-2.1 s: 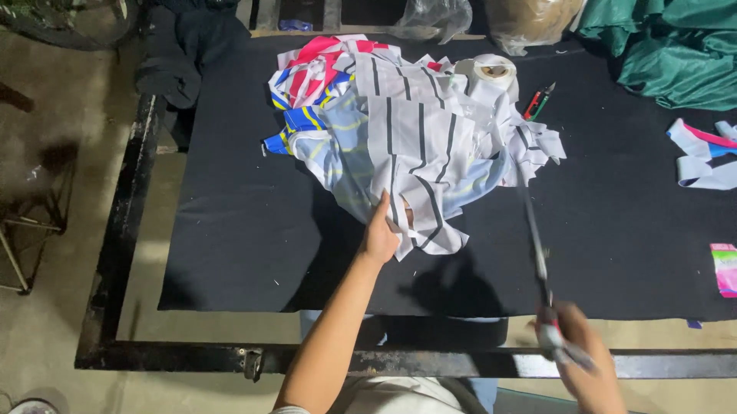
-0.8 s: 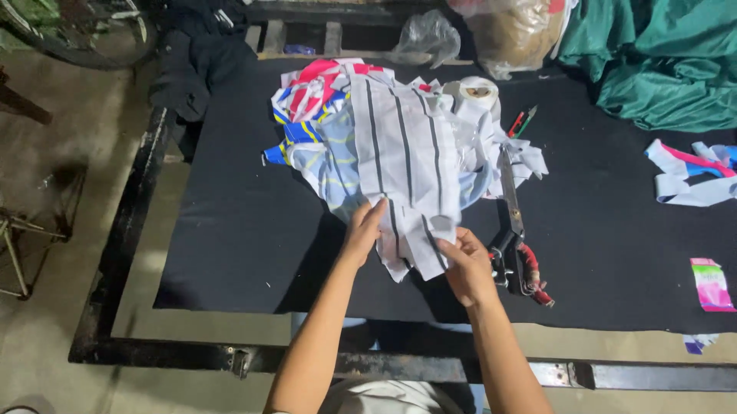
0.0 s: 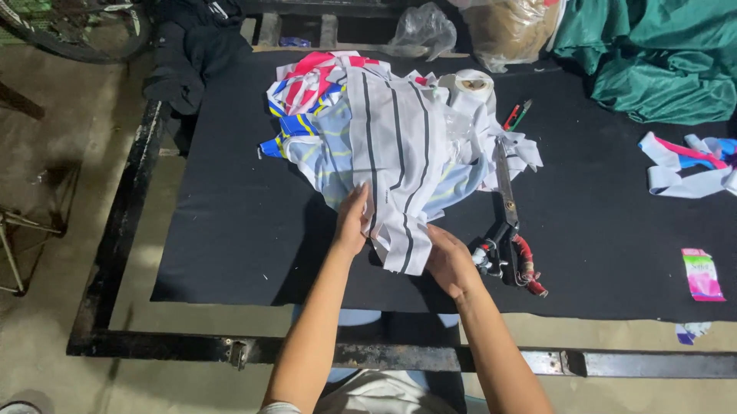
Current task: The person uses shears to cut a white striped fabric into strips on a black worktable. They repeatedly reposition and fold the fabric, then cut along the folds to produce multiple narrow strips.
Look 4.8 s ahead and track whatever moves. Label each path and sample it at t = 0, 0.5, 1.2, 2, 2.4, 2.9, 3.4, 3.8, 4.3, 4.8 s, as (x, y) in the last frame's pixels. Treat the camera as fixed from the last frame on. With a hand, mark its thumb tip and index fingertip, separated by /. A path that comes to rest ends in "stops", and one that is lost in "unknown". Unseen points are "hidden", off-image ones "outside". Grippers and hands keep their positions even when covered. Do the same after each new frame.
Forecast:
white fabric with black stripes: (395, 163) (401, 170) (406, 151) (392, 166) (393, 165) (385, 167) (378, 174) (372, 187) (378, 198) (388, 194)
left hand: (368, 182)/(374, 189) (412, 230)/(392, 225) (392, 97)/(360, 96) (379, 169)/(366, 171) (408, 185)/(379, 189) (404, 151)/(391, 146) (396, 162)/(390, 149) (374, 173)/(364, 167) (349, 151)/(353, 146) (381, 177)/(393, 180)
right hand: (432, 229)/(421, 223) (416, 251)/(417, 262) (429, 115)/(440, 101) (420, 195)/(431, 179) (422, 203)/(426, 163) (392, 230)/(400, 195) (384, 230)/(395, 195) (369, 252)/(375, 255) (397, 230)/(411, 217) (445, 185)/(440, 185)

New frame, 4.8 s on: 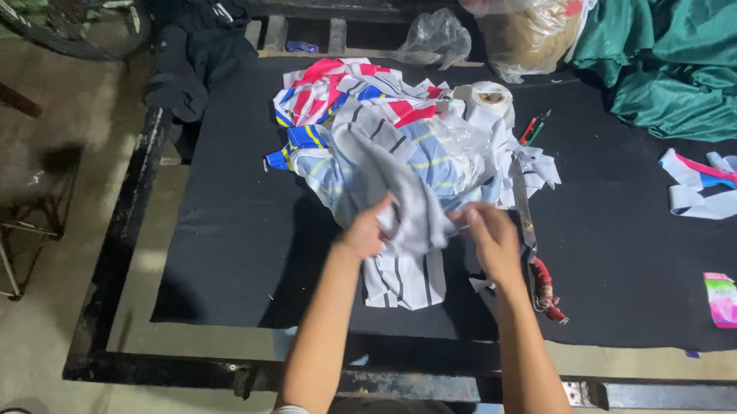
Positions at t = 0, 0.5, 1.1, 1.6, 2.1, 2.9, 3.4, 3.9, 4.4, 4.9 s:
large tailor's shears with wrapped handles: (527, 229) (527, 229) (528, 226) (527, 198) (480, 195) (480, 195) (473, 212) (460, 210) (473, 206) (464, 314)
white fabric with black stripes: (401, 213) (415, 226) (399, 220) (401, 219) (400, 217) (396, 218) stops
left hand: (394, 195)/(406, 198) (410, 180)/(398, 185) (355, 178)/(379, 163) (358, 177)/(380, 162) (368, 178)/(379, 166) (386, 192)/(382, 218) (387, 182)/(377, 183) (392, 188)/(373, 219) (385, 184)/(374, 187) (376, 192)/(386, 180)
right hand: (464, 209)/(457, 207) (471, 209)/(480, 206) (501, 239)/(534, 240) (519, 211)/(536, 204) (503, 231)/(512, 234) (486, 241)/(504, 235) (473, 228)/(467, 235) (477, 210)/(462, 237) (521, 211)/(452, 228) (528, 371)/(446, 331)

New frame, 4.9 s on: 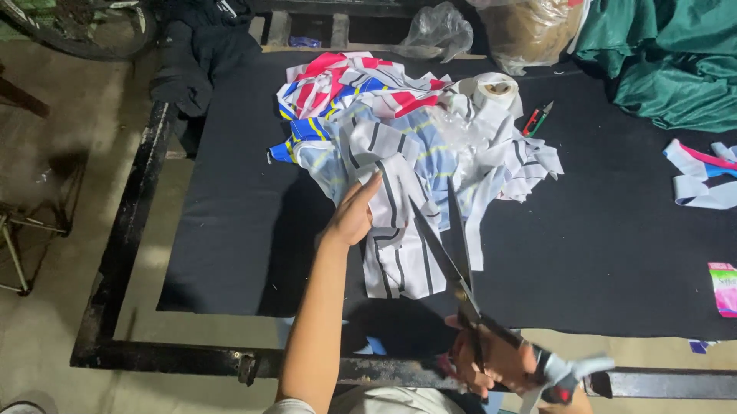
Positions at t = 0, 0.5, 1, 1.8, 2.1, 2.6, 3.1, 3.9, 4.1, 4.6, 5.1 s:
large tailor's shears with wrapped handles: (465, 297) (451, 307) (442, 298) (425, 255) stops
left hand: (377, 178)/(387, 167) (368, 173)/(377, 164) (370, 174)/(381, 162) (388, 180)/(403, 165) stops
right hand: (529, 350)/(448, 314) (492, 375)/(456, 333) (461, 347)/(440, 337) (449, 323)/(415, 288) (441, 317)/(415, 273) (444, 318)/(416, 288) (438, 314)/(421, 301) (429, 313)/(425, 304) stops

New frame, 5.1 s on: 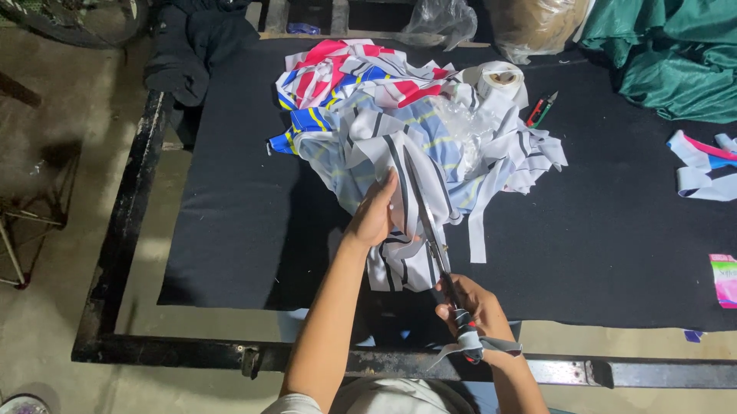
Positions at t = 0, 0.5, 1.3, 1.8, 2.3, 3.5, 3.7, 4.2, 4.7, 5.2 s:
large tailor's shears with wrapped handles: (435, 247) (457, 297) (513, 160) (508, 155) (514, 157) stops
white fabric with black stripes: (405, 195) (404, 195) (407, 196) (406, 193) (403, 192) (480, 214) (466, 207) (430, 128) (407, 153) (421, 159)
left hand: (392, 173)/(409, 162) (385, 170)/(411, 166) (388, 165)/(407, 164) (402, 167)/(409, 159) (407, 170)/(402, 163) (418, 232)/(421, 219) (404, 198)/(396, 199) (389, 169)/(375, 168) (395, 152)/(389, 163) (409, 163)/(391, 173)
right hand: (434, 305)/(437, 298) (482, 358)/(450, 332) (499, 216)/(518, 187) (506, 217)/(522, 175) (508, 224)/(520, 192) (590, 179)/(561, 158) (584, 176)/(573, 163) (487, 7)/(507, 8) (459, 183)/(462, 179) (465, 183)/(465, 184)

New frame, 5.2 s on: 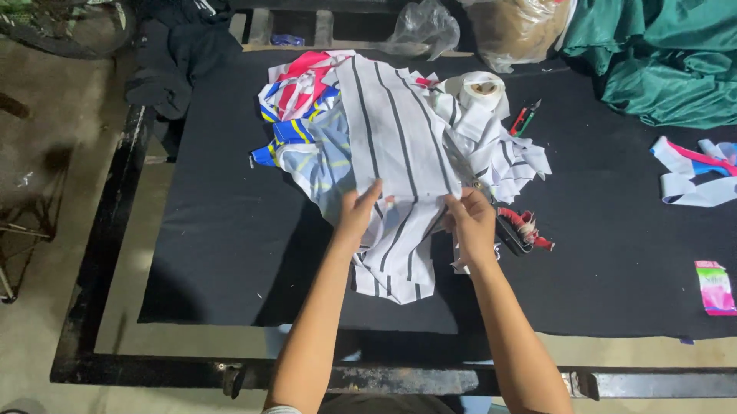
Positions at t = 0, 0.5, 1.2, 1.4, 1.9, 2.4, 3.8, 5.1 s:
large tailor's shears with wrapped handles: (476, 184) (476, 184) (476, 184) (472, 190) (468, 218) (452, 201) (372, 275) (368, 243)
left hand: (386, 180)/(371, 189) (391, 185)/(380, 189) (395, 193)/(386, 180) (393, 189)/(385, 180) (391, 184)/(383, 182) (380, 178)/(376, 176) (372, 182)/(376, 169) (378, 183)/(366, 171)
right hand: (445, 198)/(445, 199) (455, 202)/(463, 194) (489, 236)/(502, 210) (484, 241)/(502, 205) (481, 239)/(480, 214) (496, 234)/(497, 243) (423, 312)/(417, 272) (410, 294)/(400, 253)

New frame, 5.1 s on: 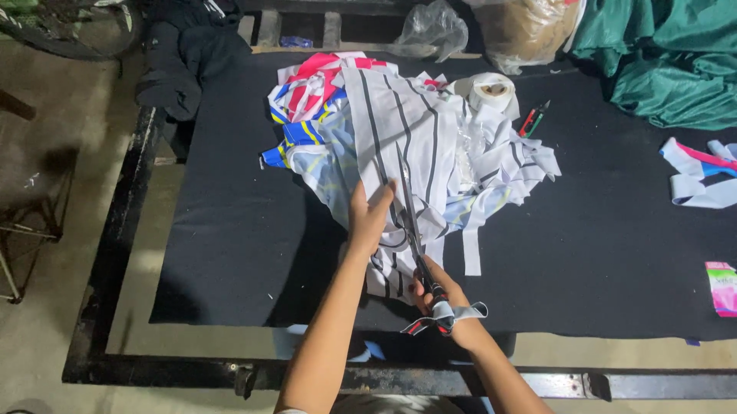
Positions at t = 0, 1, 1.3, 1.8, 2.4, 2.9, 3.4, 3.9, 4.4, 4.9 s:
large tailor's shears with wrapped handles: (416, 244) (417, 242) (417, 241) (417, 241) (417, 242) (413, 252) (424, 253) (430, 252) (427, 245) (426, 245)
left hand: (393, 184)/(380, 171) (390, 185)/(376, 176) (392, 188)/(383, 169) (393, 187)/(387, 169) (392, 187)/(376, 173) (393, 187)/(374, 184) (405, 189)/(381, 190) (392, 184)/(382, 189) (389, 186)/(388, 177) (386, 184)/(386, 177)
right hand: (426, 295)/(414, 254) (424, 295)/(415, 256) (425, 293)/(416, 260) (421, 290)/(414, 260) (419, 289)/(417, 262) (412, 299)/(399, 277) (427, 308)/(409, 285) (431, 309)/(420, 296) (435, 306)/(418, 287) (433, 304)/(423, 291)

